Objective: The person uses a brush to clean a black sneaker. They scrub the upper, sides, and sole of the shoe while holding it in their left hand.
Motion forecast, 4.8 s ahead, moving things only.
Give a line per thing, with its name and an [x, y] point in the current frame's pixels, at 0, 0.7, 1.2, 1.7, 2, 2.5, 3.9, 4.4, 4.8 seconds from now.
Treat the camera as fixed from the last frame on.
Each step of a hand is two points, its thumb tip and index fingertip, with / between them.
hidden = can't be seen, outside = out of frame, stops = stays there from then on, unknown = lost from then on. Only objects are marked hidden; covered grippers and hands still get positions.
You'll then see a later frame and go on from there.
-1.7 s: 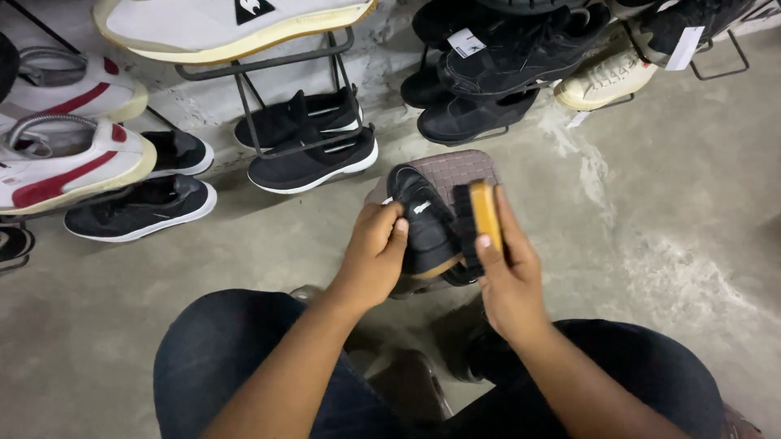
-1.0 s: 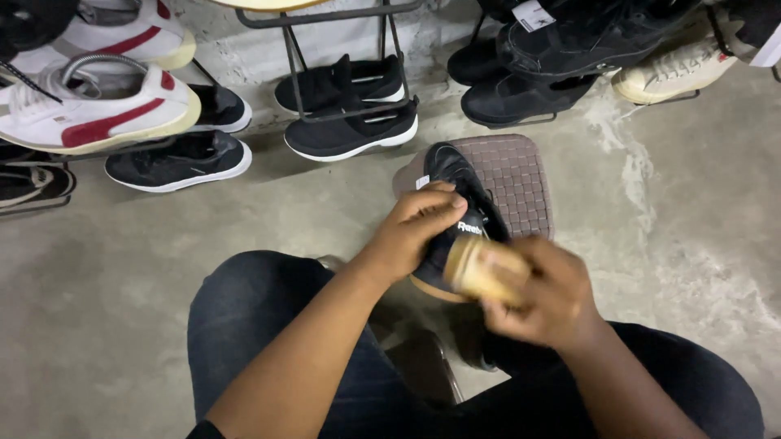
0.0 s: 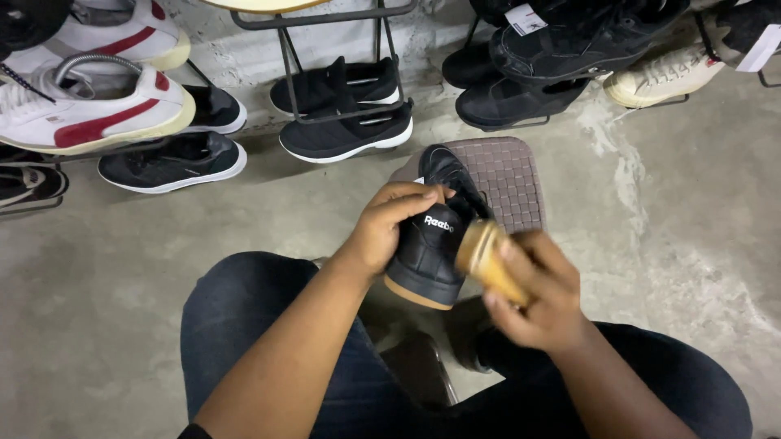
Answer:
black Reebok sneaker: [436, 241] [440, 243] [441, 242] [459, 234] [445, 206] [439, 212] [433, 237] [455, 230] [490, 193]
wooden shoe brush: [494, 262] [489, 286] [490, 264] [516, 226] [506, 230] [508, 231] [509, 218] [511, 231] [546, 221]
left hand: [437, 197]/[449, 205] [447, 203]/[457, 206] [459, 207]/[465, 224] [463, 199]/[458, 230] [447, 175]/[431, 199] [435, 175]/[429, 193] [404, 193]/[419, 216] [471, 272]/[435, 268] [429, 196]/[434, 218]
right hand: [492, 290]/[498, 246] [489, 311]/[484, 275] [492, 283]/[485, 254] [507, 246]/[512, 202] [498, 249]/[505, 203] [504, 251]/[520, 198] [520, 236]/[518, 201] [483, 240]/[459, 237] [501, 228]/[532, 195]

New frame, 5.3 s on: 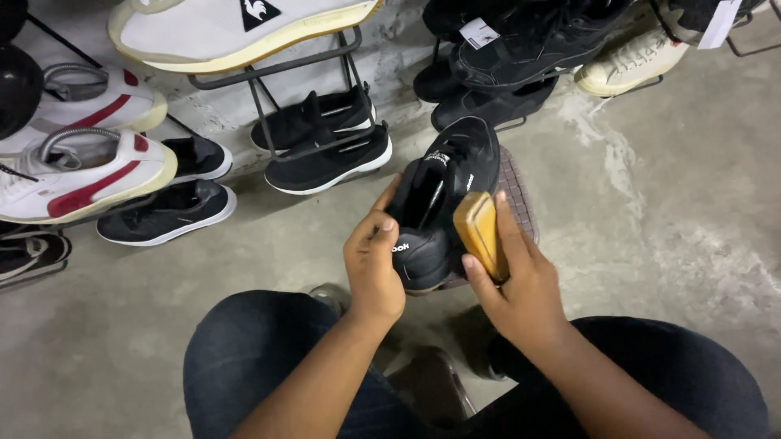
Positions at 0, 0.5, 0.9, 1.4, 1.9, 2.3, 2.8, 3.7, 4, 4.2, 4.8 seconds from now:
black Reebok sneaker: [442, 201] [444, 197] [435, 200] [431, 194] [448, 205] [462, 224] [456, 217] [438, 201] [444, 200] [444, 198] [438, 197]
wooden shoe brush: [481, 235] [458, 268] [477, 242] [456, 275] [479, 248] [483, 270] [485, 253] [487, 236] [480, 243] [444, 282] [448, 289]
left hand: [394, 217]/[410, 234] [398, 226]/[404, 245] [384, 207]/[411, 213] [375, 208]/[399, 221] [387, 219]/[396, 237] [387, 217]/[390, 246] [381, 213]/[384, 243] [377, 208]/[386, 229] [385, 212]/[389, 239] [397, 214]/[400, 229] [372, 214]/[386, 231]
right hand: [468, 257]/[497, 195] [449, 295]/[466, 236] [469, 264]/[484, 206] [453, 303]/[456, 247] [477, 274]/[486, 224] [481, 290]/[475, 258] [483, 281]/[492, 227] [479, 259]/[494, 201] [469, 265]/[484, 206] [448, 305]/[441, 262] [444, 310]/[436, 265]

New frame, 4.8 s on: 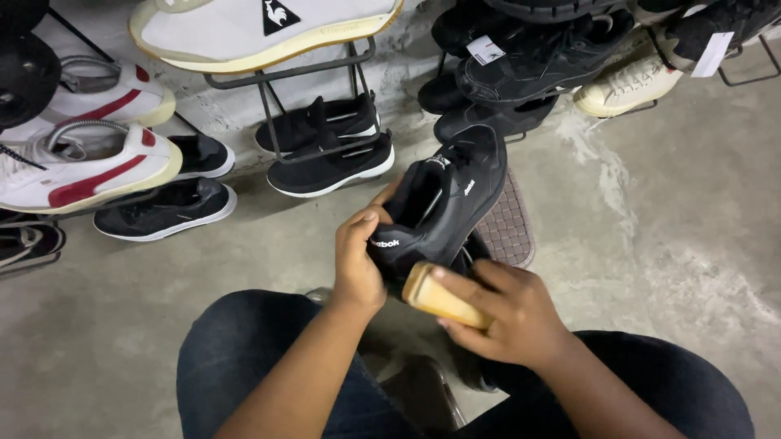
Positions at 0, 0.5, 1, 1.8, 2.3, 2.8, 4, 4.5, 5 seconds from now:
black Reebok sneaker: [442, 205] [445, 204] [466, 223] [477, 206] [483, 214] [442, 201] [462, 190] [482, 196] [447, 188]
wooden shoe brush: [448, 296] [487, 249] [519, 234] [547, 227] [547, 235] [478, 288] [509, 235] [529, 248] [489, 250]
left hand: [377, 219]/[390, 236] [395, 216]/[382, 244] [411, 245]/[395, 261] [384, 231]/[396, 230] [451, 232]/[448, 234] [426, 221]/[407, 246] [429, 232]/[430, 250] [437, 232]/[440, 251] [399, 211]/[412, 222]
right hand: [442, 317]/[437, 272] [480, 274]/[493, 216] [510, 262]/[540, 199] [528, 229]/[528, 202] [501, 227]/[521, 207] [472, 314]/[473, 265] [533, 245]/[509, 217] [482, 264]/[501, 222] [468, 280]/[502, 242]

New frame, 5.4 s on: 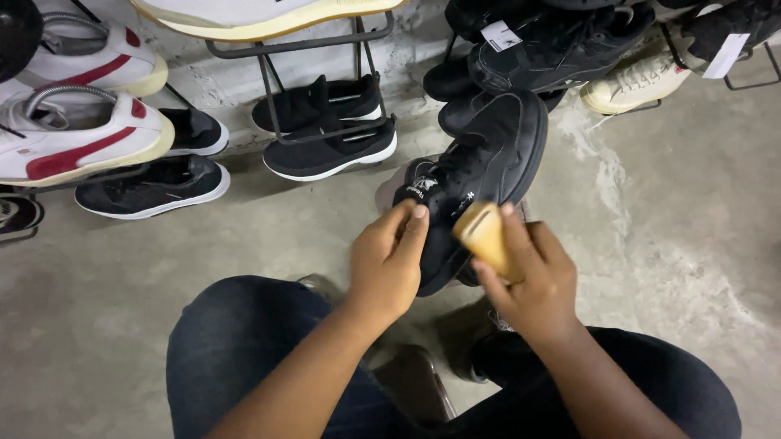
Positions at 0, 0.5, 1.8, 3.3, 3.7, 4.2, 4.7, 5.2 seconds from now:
black Reebok sneaker: [473, 189] [494, 198] [469, 191] [467, 189] [475, 193] [469, 202] [470, 205] [460, 208]
wooden shoe brush: [491, 241] [516, 227] [463, 262] [506, 230] [497, 239] [523, 226] [572, 212] [552, 223]
left hand: [416, 210]/[431, 221] [454, 236]/[457, 223] [414, 208]/[413, 212] [446, 213]/[419, 222] [446, 224]/[422, 227] [441, 226]/[420, 228] [438, 226]/[418, 232] [443, 218]/[422, 213]
right hand: [482, 258]/[507, 208] [500, 242]/[534, 187] [462, 290]/[467, 237] [498, 250]/[519, 194] [495, 257]/[514, 207] [507, 248]/[543, 192] [534, 247]/[571, 192] [526, 244]/[577, 182]

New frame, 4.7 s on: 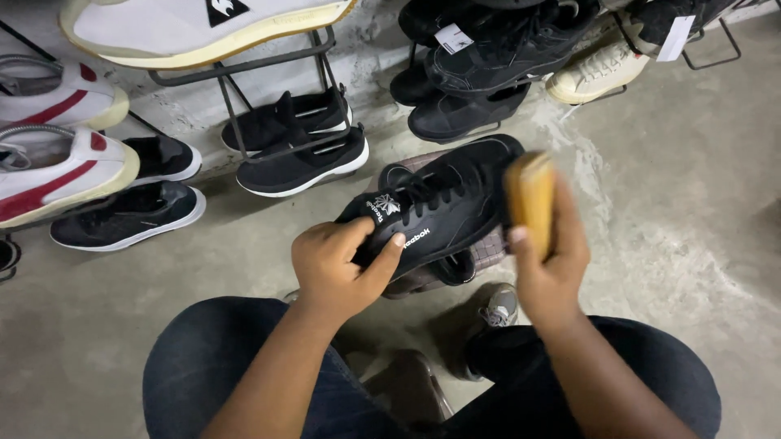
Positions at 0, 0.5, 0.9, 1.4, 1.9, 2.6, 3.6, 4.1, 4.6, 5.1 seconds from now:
black Reebok sneaker: [427, 209] [420, 212] [397, 204] [392, 209] [390, 211] [394, 215] [392, 203] [395, 204] [404, 211] [407, 211]
wooden shoe brush: [530, 206] [509, 219] [488, 229] [514, 222] [483, 251] [493, 220] [434, 274] [422, 291] [455, 248] [437, 273]
left hand: [398, 231]/[380, 239] [404, 223]/[385, 220] [392, 220]/[372, 219] [361, 210]/[353, 221] [349, 206]/[345, 225] [375, 215]/[364, 233] [388, 215]/[376, 209] [387, 205]/[374, 209] [394, 207]/[377, 215] [398, 215]/[367, 219]
right hand: [497, 244]/[526, 187] [487, 242]/[527, 177] [478, 250]/[506, 196] [500, 240]/[538, 184] [478, 270]/[498, 215] [481, 240]/[516, 187] [437, 300]/[435, 272] [427, 312]/[417, 289] [450, 270]/[451, 236] [432, 293]/[441, 258]

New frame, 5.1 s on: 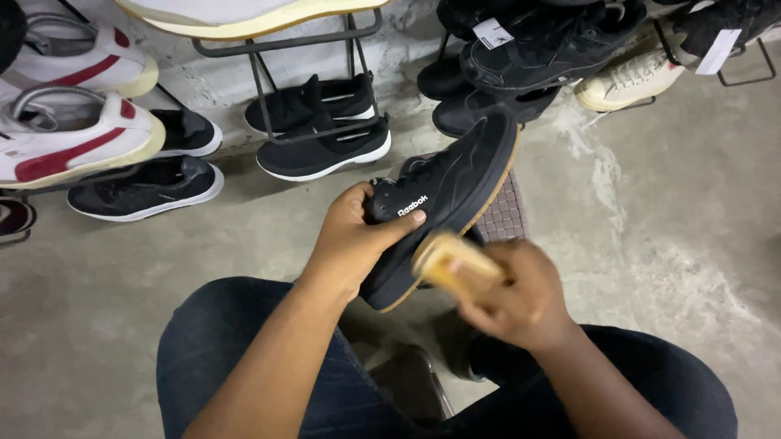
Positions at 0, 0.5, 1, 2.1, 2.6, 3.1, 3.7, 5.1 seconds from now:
black Reebok sneaker: [439, 205] [441, 205] [436, 206] [431, 214] [427, 207] [423, 205] [424, 206] [395, 259]
wooden shoe brush: [460, 270] [478, 254] [507, 236] [514, 252] [548, 221] [509, 241] [534, 233] [509, 277]
left hand: [430, 208]/[396, 209] [434, 205]/[399, 210] [417, 193]/[386, 212] [409, 191]/[377, 206] [406, 191]/[371, 206] [401, 191]/[369, 204] [398, 191]/[375, 199] [320, 219]/[416, 206]
right hand: [454, 289]/[465, 256] [477, 276]/[492, 242] [499, 255]/[510, 222] [508, 275]/[523, 240] [535, 239]/[563, 199] [501, 264]/[536, 215] [520, 253]/[537, 215] [463, 320]/[505, 244]

